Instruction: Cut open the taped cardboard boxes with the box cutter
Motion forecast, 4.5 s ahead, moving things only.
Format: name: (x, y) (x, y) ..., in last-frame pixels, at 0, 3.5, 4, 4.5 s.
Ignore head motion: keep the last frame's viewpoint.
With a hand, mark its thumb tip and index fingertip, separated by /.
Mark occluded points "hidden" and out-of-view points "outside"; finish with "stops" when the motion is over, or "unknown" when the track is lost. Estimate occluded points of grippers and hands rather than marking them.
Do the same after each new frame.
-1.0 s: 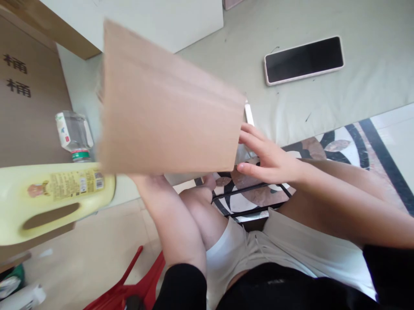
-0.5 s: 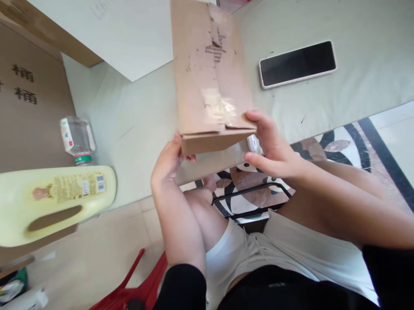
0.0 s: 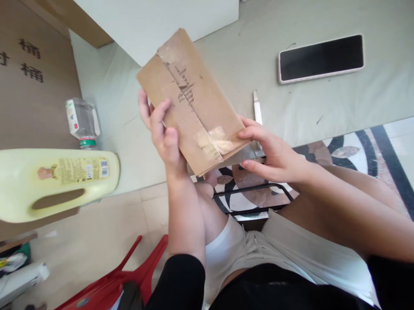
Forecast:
small taped cardboard box: (191, 102) (189, 108) (204, 85) (206, 91)
white box cutter: (257, 112) (309, 169) (255, 115) hidden
left hand: (166, 117)/(167, 103) (196, 163)/(166, 128) (161, 133)/(157, 125) (155, 132)/(168, 127)
right hand: (243, 166)/(233, 136) (289, 174)/(272, 157) (249, 137)/(249, 115) (246, 140)/(239, 111)

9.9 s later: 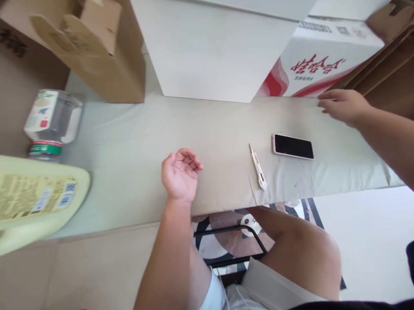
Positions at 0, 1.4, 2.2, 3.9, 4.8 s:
taped brown cardboard box: (100, 52) (258, 189) (270, 174) (196, 116) (243, 142)
right hand: (318, 103)/(319, 102) (291, 200)/(295, 199) (300, 195)/(278, 185) (255, 187)/(247, 166) (277, 197)/(289, 177)

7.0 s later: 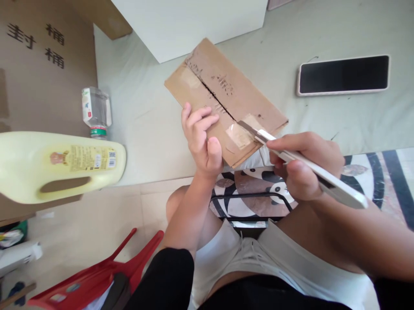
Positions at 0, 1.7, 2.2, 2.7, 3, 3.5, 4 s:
taped brown cardboard box: (223, 102) (229, 98) (230, 99) (228, 103) (209, 103) (208, 92) (203, 89)
white box cutter: hidden (325, 182) (330, 176) (274, 139) (263, 132) (254, 141) (254, 141)
left hand: (212, 142)/(222, 121) (214, 141)/(224, 120) (211, 137)/(226, 118) (207, 140)/(217, 119) (184, 135)/(190, 121) (156, 123)/(176, 115) (144, 123)/(166, 114)

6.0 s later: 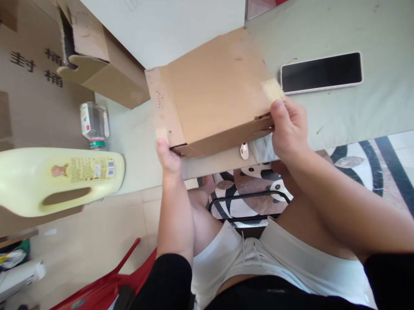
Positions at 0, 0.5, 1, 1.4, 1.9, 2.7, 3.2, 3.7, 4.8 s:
taped brown cardboard box: (212, 93) (206, 113) (196, 112) (193, 118) (205, 85) hidden hidden outside hidden
narrow cardboard box with torn flaps: (103, 59) (103, 59) (103, 59) (103, 59) (103, 59) (103, 59) (103, 59) (103, 59) (120, 76)
right hand: (276, 100)/(268, 120) (277, 105)/(268, 122) (288, 92)/(267, 110) (266, 102)/(282, 82) (266, 101)/(271, 108) unknown

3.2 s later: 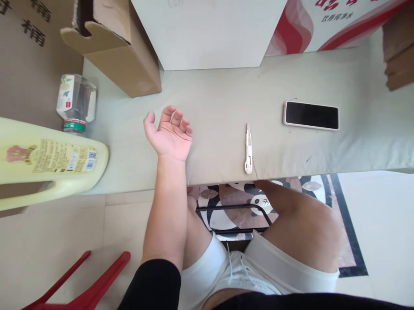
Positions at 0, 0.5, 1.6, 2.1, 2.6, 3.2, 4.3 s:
narrow cardboard box with torn flaps: (116, 47) (116, 47) (133, 62) (201, 158) (201, 151) (205, 148) (213, 145)
left hand: (148, 108)/(170, 109) (137, 112)/(157, 110) (102, 123)/(122, 122) (82, 117)/(111, 107) (117, 94)/(159, 106) (85, 124)/(137, 141) (170, 116)/(182, 115)

